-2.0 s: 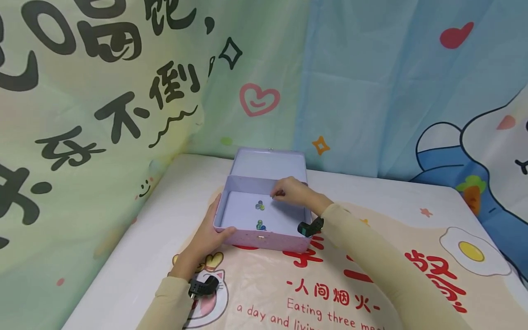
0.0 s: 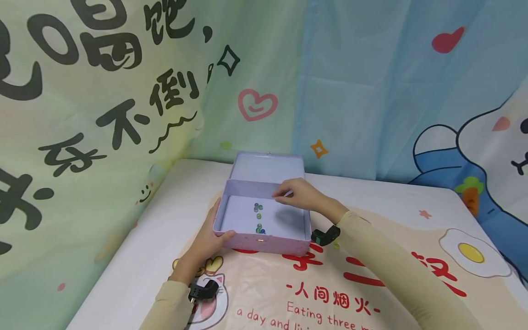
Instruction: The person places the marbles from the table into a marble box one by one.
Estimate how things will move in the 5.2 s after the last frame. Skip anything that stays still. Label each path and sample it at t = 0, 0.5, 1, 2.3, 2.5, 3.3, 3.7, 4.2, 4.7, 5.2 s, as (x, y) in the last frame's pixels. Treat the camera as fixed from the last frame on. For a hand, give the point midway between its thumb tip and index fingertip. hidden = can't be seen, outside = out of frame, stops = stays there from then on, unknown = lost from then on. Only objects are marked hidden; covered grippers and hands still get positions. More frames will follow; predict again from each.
green glass marble: (337, 247) (337, 247) (337, 247) (338, 244) (339, 244) (342, 233) (341, 230) (338, 226) (331, 221) (321, 215)
right hand: (281, 198) (307, 203) (329, 218) (340, 243) (343, 244) (345, 232) (344, 229) (341, 224) (335, 220) (326, 215)

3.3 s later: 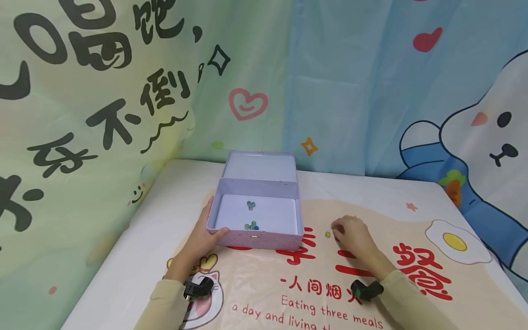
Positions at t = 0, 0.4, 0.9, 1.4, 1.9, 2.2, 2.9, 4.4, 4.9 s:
green glass marble: (333, 227) (332, 225) (329, 221) (322, 215) (313, 210) (309, 206) (293, 199) (265, 187) (260, 189)
right hand: (336, 227) (335, 224) (332, 219) (326, 215) (317, 211) (313, 206) (298, 200) (272, 188) (266, 190)

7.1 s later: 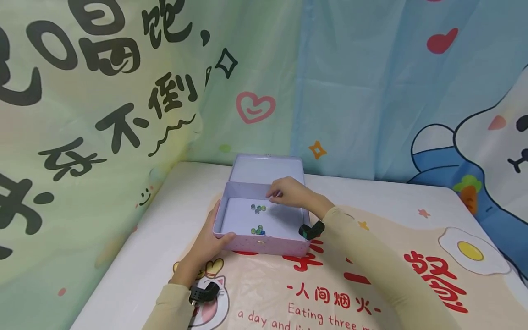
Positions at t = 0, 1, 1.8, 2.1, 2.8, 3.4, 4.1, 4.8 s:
yellow-green glass marble: (335, 240) (335, 240) (335, 240) (335, 240) (334, 240) (328, 227) (307, 209) (277, 199)
right hand: (275, 198) (314, 202) (334, 230) (335, 237) (337, 240) (331, 229) (311, 211) (283, 199)

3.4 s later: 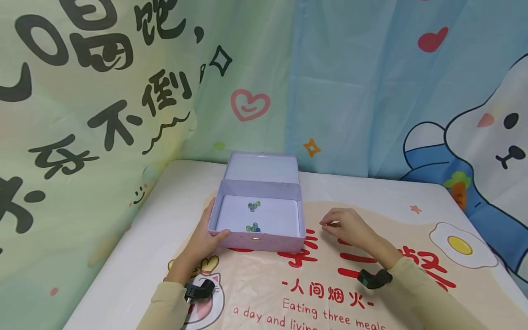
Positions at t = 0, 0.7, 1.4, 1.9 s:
yellow-green glass marble: (322, 224) (301, 206) (272, 196) (265, 194)
right hand: (325, 226) (306, 208) (278, 197) (272, 195)

